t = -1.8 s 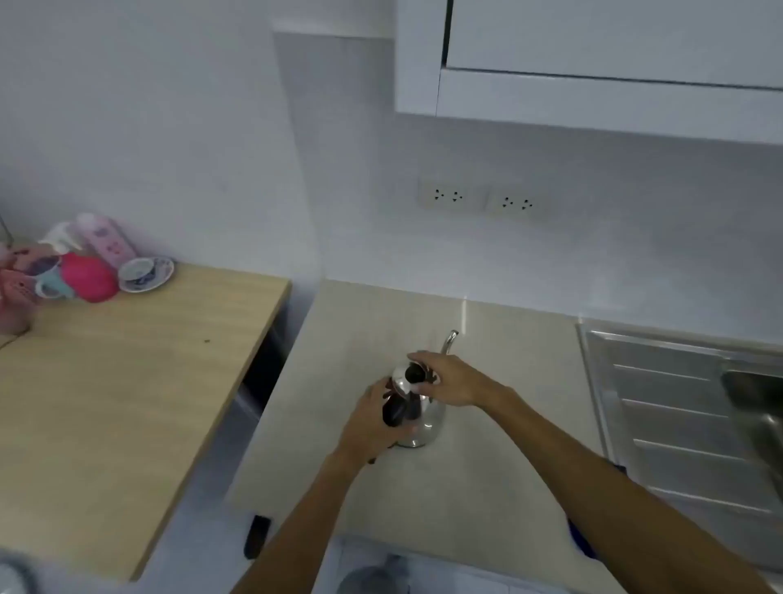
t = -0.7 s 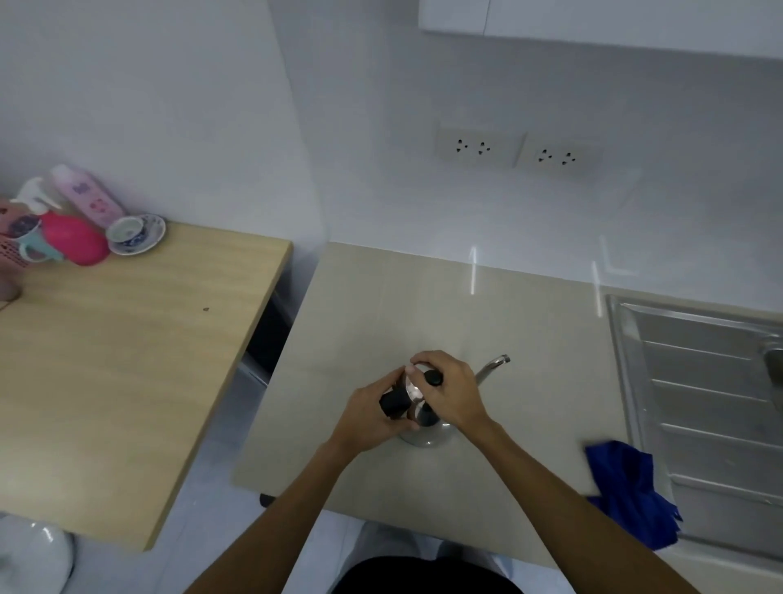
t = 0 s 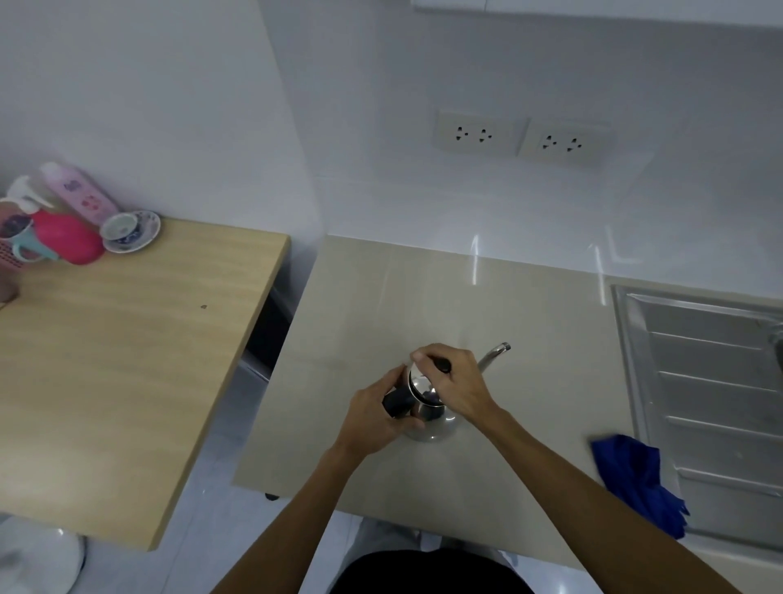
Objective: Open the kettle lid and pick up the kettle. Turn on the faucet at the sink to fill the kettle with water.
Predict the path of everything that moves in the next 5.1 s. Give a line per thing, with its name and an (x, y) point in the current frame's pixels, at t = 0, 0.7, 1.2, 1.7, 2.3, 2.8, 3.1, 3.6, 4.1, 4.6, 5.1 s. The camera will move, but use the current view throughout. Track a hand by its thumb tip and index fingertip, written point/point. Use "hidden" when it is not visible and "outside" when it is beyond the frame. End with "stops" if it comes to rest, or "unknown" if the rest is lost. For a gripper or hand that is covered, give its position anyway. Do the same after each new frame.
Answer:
steel gooseneck kettle: (428, 413) (437, 403) (437, 401) (436, 400) (434, 401) (431, 402) (440, 402) (623, 426) outside outside outside
steel kettle lid with black knob: (431, 374) (496, 396) (536, 453) (531, 462) (532, 466) (545, 468) stops
left hand: (424, 427)/(414, 371) (429, 428)/(420, 372) (426, 429)/(420, 374) (424, 429)/(410, 371) (412, 413)/(390, 371) (396, 397)/(391, 431) (413, 388)/(399, 424) (617, 438)/(601, 484) outside outside outside
right hand: (417, 354)/(413, 359) (486, 374)/(482, 365) (536, 435)/(542, 435) (528, 451)/(537, 447) (524, 430)/(531, 431) (476, 398)/(459, 389) (477, 402)/(459, 380) (652, 408)/(626, 395) outside outside outside

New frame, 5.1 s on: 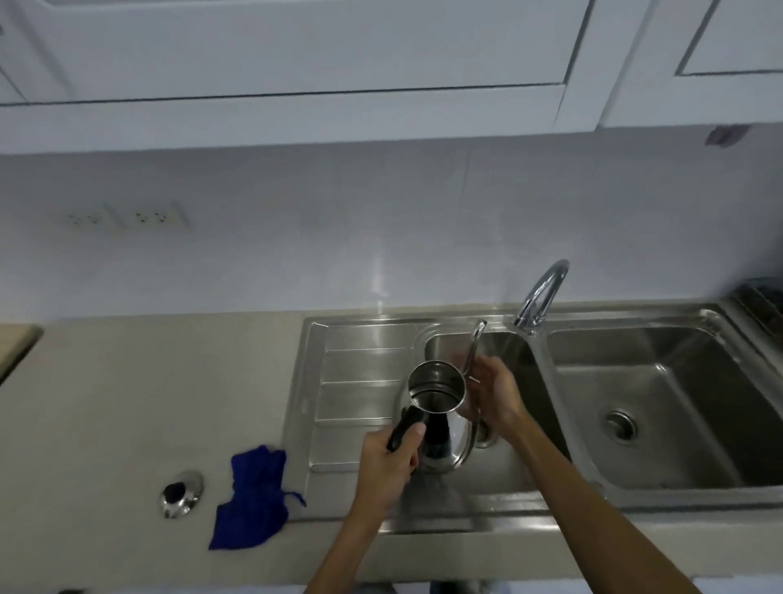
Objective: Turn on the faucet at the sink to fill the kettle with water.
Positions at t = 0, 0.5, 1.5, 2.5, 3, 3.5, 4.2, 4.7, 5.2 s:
steel gooseneck kettle: (437, 416) (486, 395) (501, 373) (508, 352) (510, 350) (511, 349) (507, 357) (513, 355) (517, 358)
left hand: (417, 424)/(412, 457) (480, 403)/(496, 440) (491, 380)/(512, 409) (507, 355)/(515, 389) (508, 353)/(515, 385) (508, 350)/(516, 384) (508, 360)/(531, 383) (517, 363)/(534, 383) (524, 367)/(539, 390)
right hand: (479, 359)/(452, 359) (516, 363)/(487, 365) (532, 329)/(533, 304) (519, 330)/(514, 299) (519, 327)/(511, 299) (529, 320)/(516, 305) (539, 370)/(521, 383) (543, 362)/(524, 372) (549, 359)/(520, 368)

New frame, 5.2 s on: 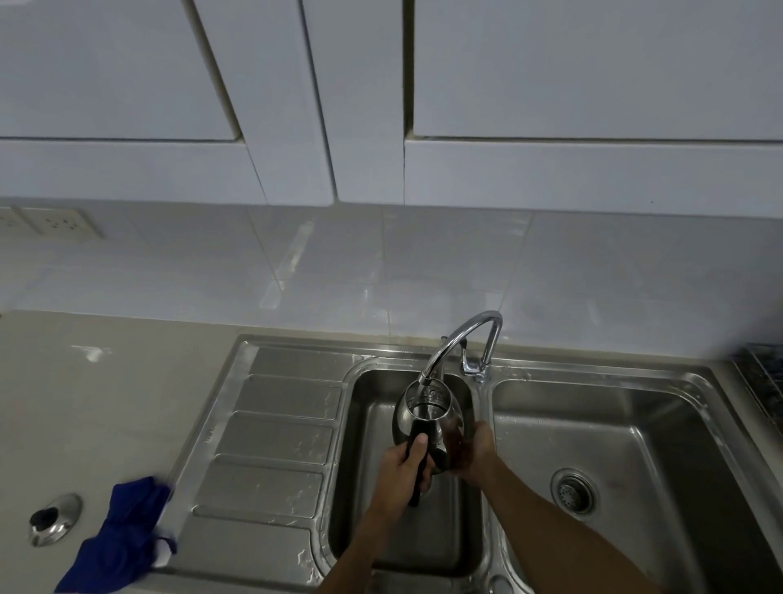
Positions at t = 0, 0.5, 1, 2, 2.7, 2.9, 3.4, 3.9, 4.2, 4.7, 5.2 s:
steel gooseneck kettle: (428, 419) (429, 422) (420, 424) (411, 422) stops
left hand: (421, 437)/(431, 468) (423, 441)/(433, 471) (416, 445)/(426, 473) (407, 446)/(415, 475) stops
right hand: (472, 422)/(443, 426) (472, 424)/(443, 429) (456, 420)/(437, 431) (448, 413)/(417, 425) (449, 412)/(420, 423) (449, 412)/(420, 424) (448, 414)/(418, 421) (449, 415)/(419, 424) (448, 416)/(420, 426) stops

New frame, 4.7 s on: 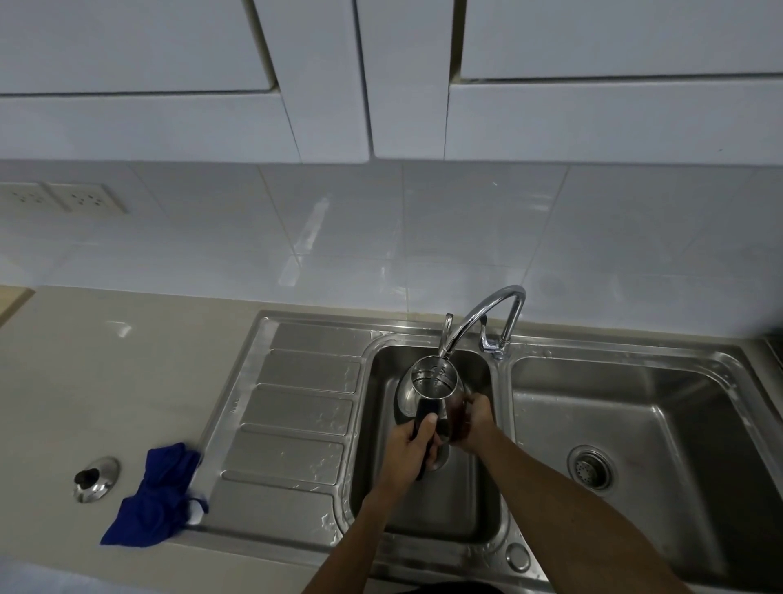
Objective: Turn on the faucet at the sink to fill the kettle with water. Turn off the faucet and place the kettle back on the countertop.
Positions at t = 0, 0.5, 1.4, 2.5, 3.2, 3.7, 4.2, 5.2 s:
steel gooseneck kettle: (433, 394) (433, 397) (430, 392) (432, 387) (428, 387) (430, 392) (378, 428) (46, 456)
left hand: (430, 417)/(438, 444) (430, 419)/(436, 447) (409, 406)/(434, 435) (414, 400)/(433, 431) (410, 396)/(429, 426) (411, 397)/(430, 431) (349, 436)/(372, 473) outside
right hand: (464, 395)/(438, 399) (464, 396)/(438, 402) (461, 389)/(432, 396) (471, 370)/(464, 382) (478, 348)/(474, 330) (477, 364)/(481, 321) (428, 392)/(424, 382) (125, 420)/(98, 428)

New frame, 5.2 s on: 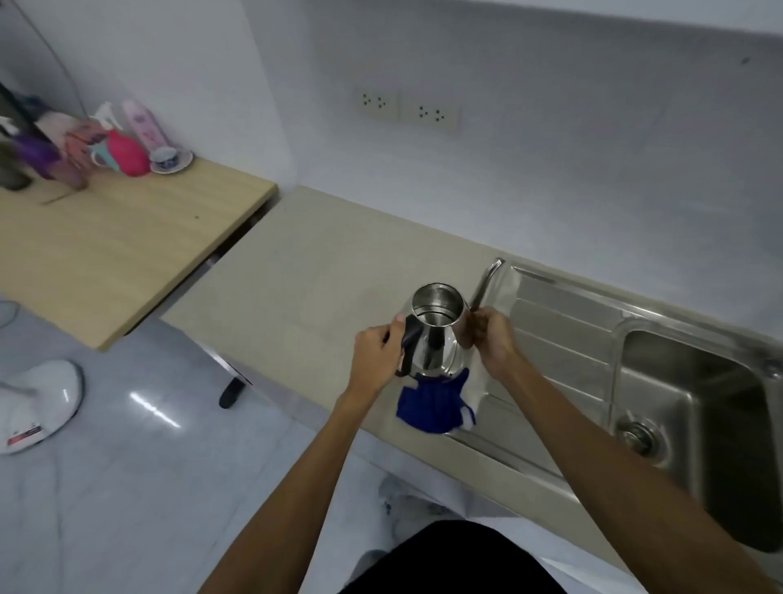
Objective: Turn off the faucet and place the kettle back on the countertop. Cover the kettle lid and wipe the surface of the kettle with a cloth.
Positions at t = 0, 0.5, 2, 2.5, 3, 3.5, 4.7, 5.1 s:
steel gooseneck kettle: (436, 331) (350, 289) (317, 268) (316, 268) (312, 273) stops
steel kettle lid with black knob: (376, 362) (376, 362) (373, 360) (359, 322) (323, 242) (317, 245) stops
left hand: (399, 317)/(398, 359) (311, 266)/(306, 301) (298, 248)/(281, 268) (297, 249)/(280, 270) (296, 250)/(282, 273) (294, 247)/(284, 273) (293, 247)/(283, 273) (296, 254)/(284, 276)
right hand: (477, 321)/(465, 321) (389, 283)/(383, 281) (356, 366)/(377, 352) (350, 323)/(361, 311) (309, 238)/(323, 233) (304, 240)/(318, 238) (313, 248)/(323, 242) (308, 243)/(319, 243)

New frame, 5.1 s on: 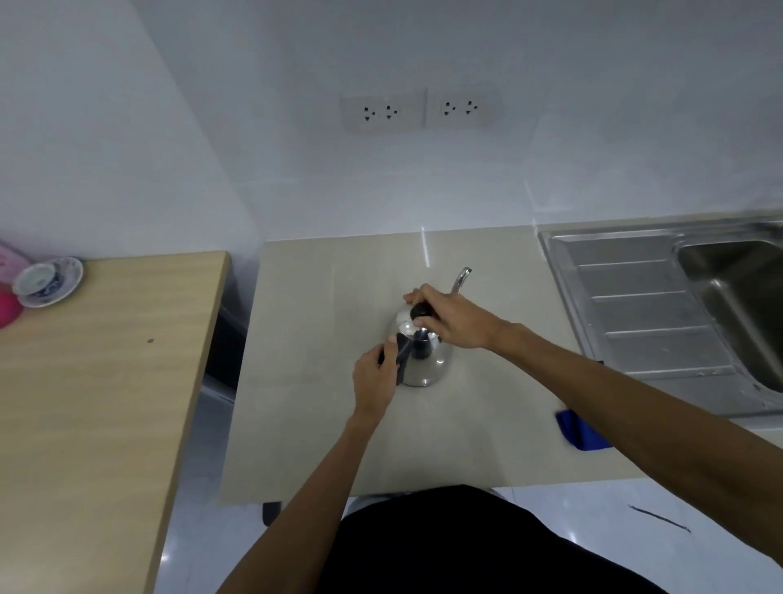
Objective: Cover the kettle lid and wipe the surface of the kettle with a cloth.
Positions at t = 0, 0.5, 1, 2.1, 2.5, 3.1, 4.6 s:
steel gooseneck kettle: (421, 353) (436, 351) (450, 351) (444, 337) (441, 336) (426, 329) (439, 329)
steel kettle lid with black knob: (418, 318) (427, 328) (432, 327) (435, 324) (433, 323) (423, 321) (426, 320)
blue cloth: (582, 426) (614, 406) (601, 392) (478, 340) (472, 334) (459, 319) (458, 344)
left hand: (390, 339)/(393, 373) (420, 333)/(402, 324) (445, 323)/(441, 306) (430, 308)/(429, 291) (429, 308)/(426, 288) (421, 305)/(418, 292) (419, 305)/(419, 294)
right hand: (417, 321)/(421, 312) (567, 362)/(576, 348) (571, 387)/(588, 376) (458, 308)/(453, 311) (446, 300)/(439, 306) (452, 325)/(455, 307) (457, 325)/(444, 335)

